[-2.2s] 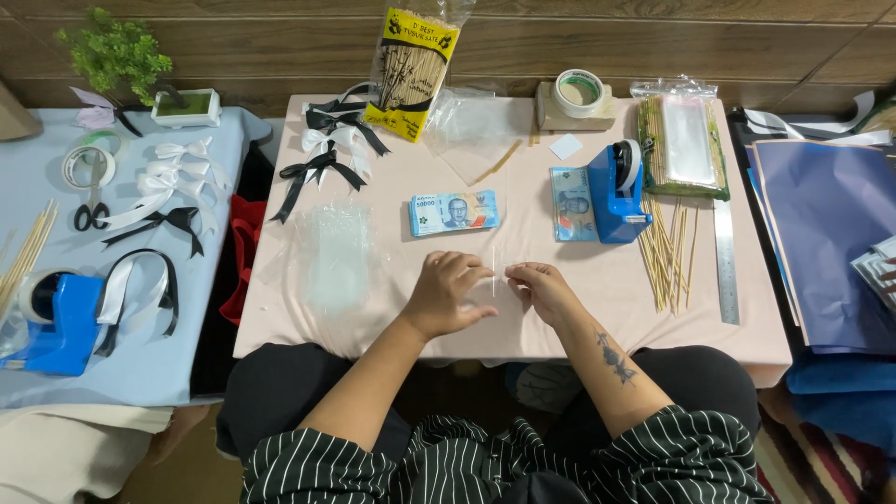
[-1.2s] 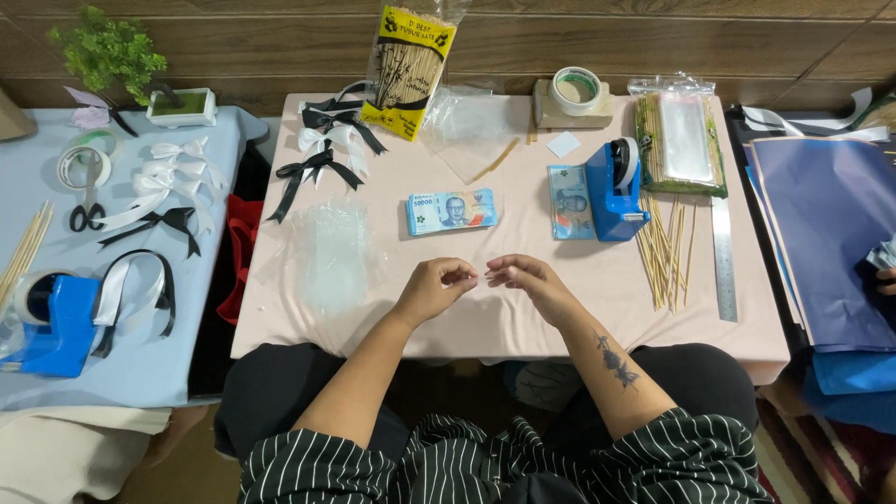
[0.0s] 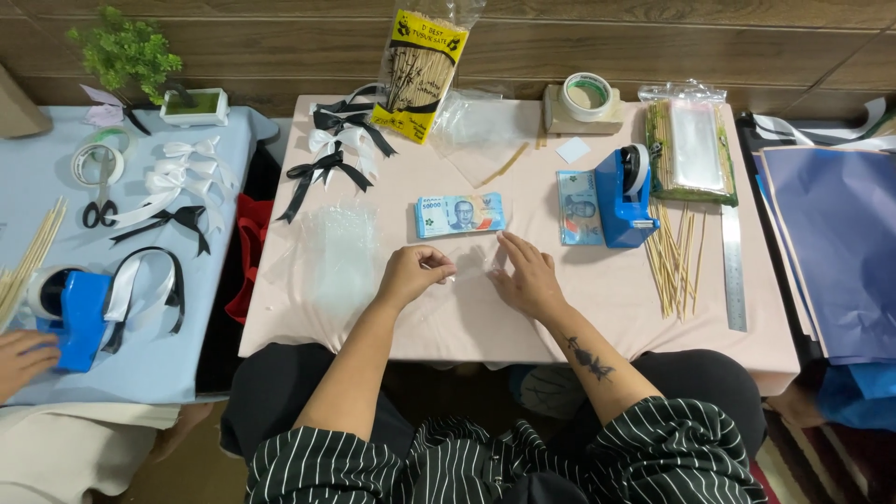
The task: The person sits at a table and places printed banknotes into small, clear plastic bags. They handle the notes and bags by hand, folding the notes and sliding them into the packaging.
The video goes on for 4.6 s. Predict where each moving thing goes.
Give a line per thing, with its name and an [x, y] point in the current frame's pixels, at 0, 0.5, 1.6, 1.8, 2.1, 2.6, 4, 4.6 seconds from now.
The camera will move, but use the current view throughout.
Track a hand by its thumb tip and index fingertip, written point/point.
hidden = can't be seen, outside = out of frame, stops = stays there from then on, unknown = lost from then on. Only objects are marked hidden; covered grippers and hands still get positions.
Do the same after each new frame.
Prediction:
clear plastic bag: [451, 273] [438, 273] [440, 278] [440, 277] [441, 275] [439, 279] [433, 287] [436, 295]
blue 50000 banknote: [462, 213] [475, 226] [532, 233] [537, 247] [538, 248] [533, 236] [525, 252] [514, 277]
right hand: [494, 270]/[497, 239] [494, 270]/[499, 240] [555, 245]/[555, 238] [560, 255]/[556, 244] [568, 248]/[567, 250] [556, 246]/[557, 235] [549, 255]/[546, 244] [542, 272]/[536, 262]

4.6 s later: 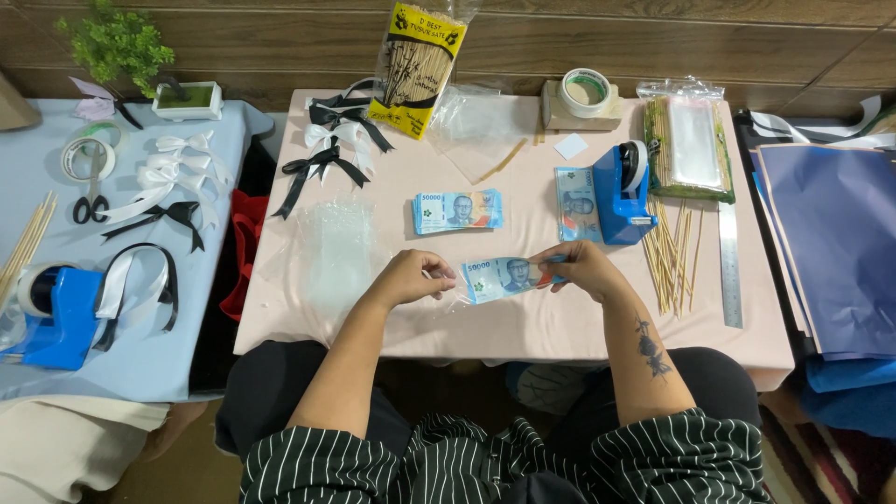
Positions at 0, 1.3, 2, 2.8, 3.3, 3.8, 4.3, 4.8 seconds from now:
clear plastic bag: [434, 294] [447, 297] [464, 243] [463, 249] [465, 251] [487, 248] [502, 261] [500, 263]
blue 50000 banknote: [512, 276] [501, 286] [499, 243] [476, 252] [474, 252] [492, 248] [505, 260] [503, 262]
left hand: [450, 286]/[454, 278] [468, 283]/[466, 281] [482, 270]/[476, 268] [479, 258]/[460, 250] [495, 267]/[479, 260] [448, 245]/[441, 237] [463, 263]/[458, 249] [462, 267]/[458, 254]
right hand: [541, 270]/[535, 260] [522, 279]/[517, 267] [520, 254]/[520, 244] [503, 264]/[505, 254] [496, 265]/[501, 257] [521, 258]/[532, 255] [532, 259]/[541, 250] [540, 266]/[549, 257]

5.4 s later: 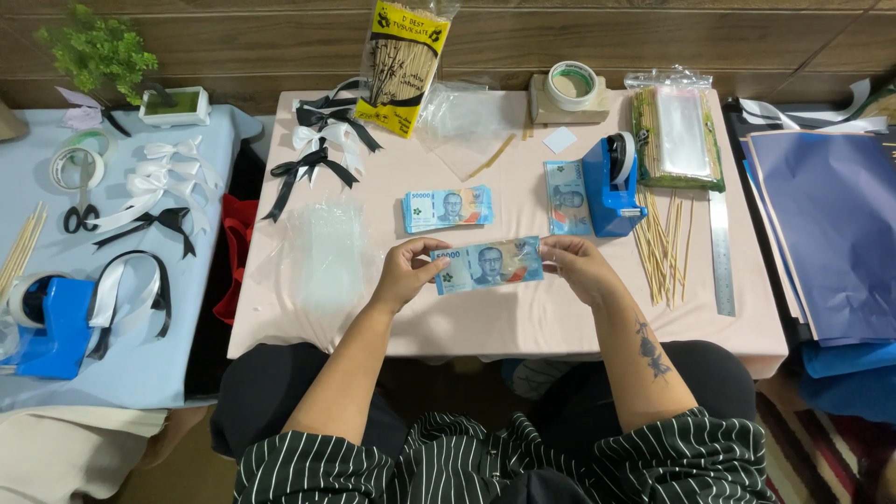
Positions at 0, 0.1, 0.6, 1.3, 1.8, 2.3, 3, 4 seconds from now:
clear plastic bag: [487, 265] [485, 265] [479, 261] [473, 272] [473, 271] [458, 279] stops
blue 50000 banknote: [487, 265] [485, 265] [479, 261] [473, 272] [473, 271] [458, 279] stops
left hand: [450, 261]/[450, 246] [449, 260]/[449, 245] [445, 277]/[449, 280] [444, 292]/[456, 284] [443, 292]/[453, 288] [472, 290]/[476, 267] [475, 294]/[478, 266] [475, 294]/[483, 262]
right hand: [541, 253]/[539, 249] [553, 243]/[543, 243] [534, 271]/[530, 268] [459, 295]/[469, 259] [483, 287]/[496, 258] [463, 302]/[480, 266] [471, 305]/[493, 258] [474, 311]/[492, 263]

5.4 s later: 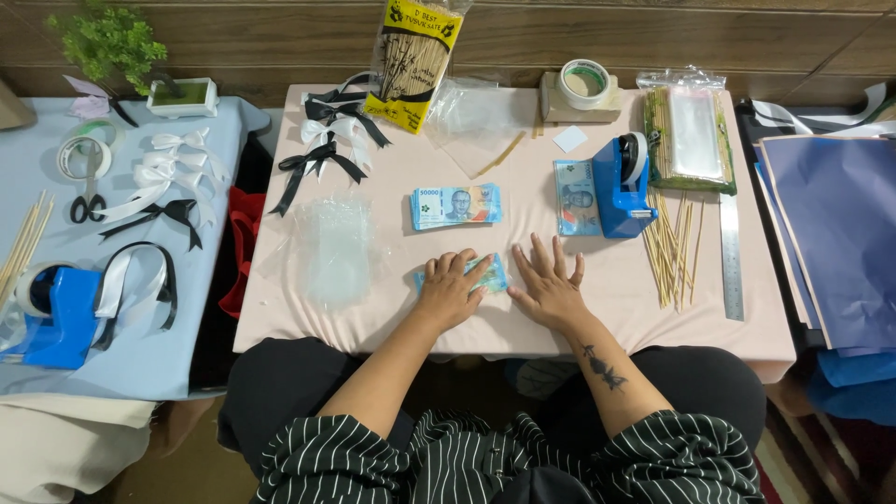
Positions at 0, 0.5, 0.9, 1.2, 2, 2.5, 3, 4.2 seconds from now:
clear plastic bag: [462, 276] [465, 276] [466, 276] [466, 276] [463, 275] [465, 274] [480, 273] [498, 282]
blue 50000 banknote: [462, 276] [465, 276] [466, 276] [466, 276] [463, 275] [465, 274] [480, 273] [498, 282]
left hand: [482, 290]/[490, 260] [483, 292]/[486, 264] [482, 293]/[489, 259] [483, 292]/[490, 253] [484, 291]/[487, 256] [485, 289]/[487, 255] [494, 316]/[499, 253] [460, 281]/[466, 265]
right hand: [504, 285]/[516, 251] [482, 314]/[497, 262] [479, 318]/[493, 263] [479, 317]/[493, 264] [479, 335]/[494, 288] [511, 320]/[511, 301] [516, 280]/[517, 279] [529, 281]/[548, 240]

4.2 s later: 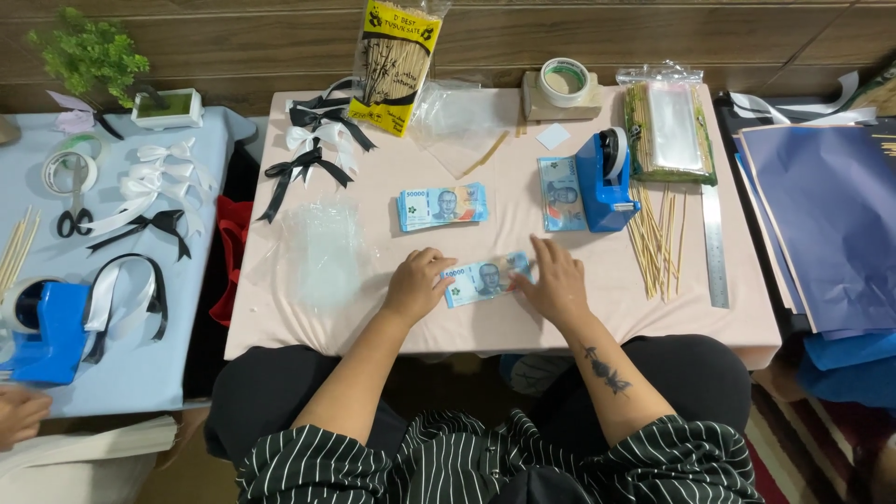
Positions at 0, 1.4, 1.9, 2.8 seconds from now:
clear plastic bag: [486, 279] [542, 198] [562, 194] [550, 195]
blue 50000 banknote: [486, 279] [542, 198] [562, 194] [550, 195]
left hand: [449, 280]/[453, 263] [445, 279]/[446, 255] [446, 277]/[447, 259] [390, 285]/[390, 274]
right hand: [515, 277]/[533, 235] [571, 241]/[567, 224] [572, 245]/[576, 227] [544, 247]/[566, 212]

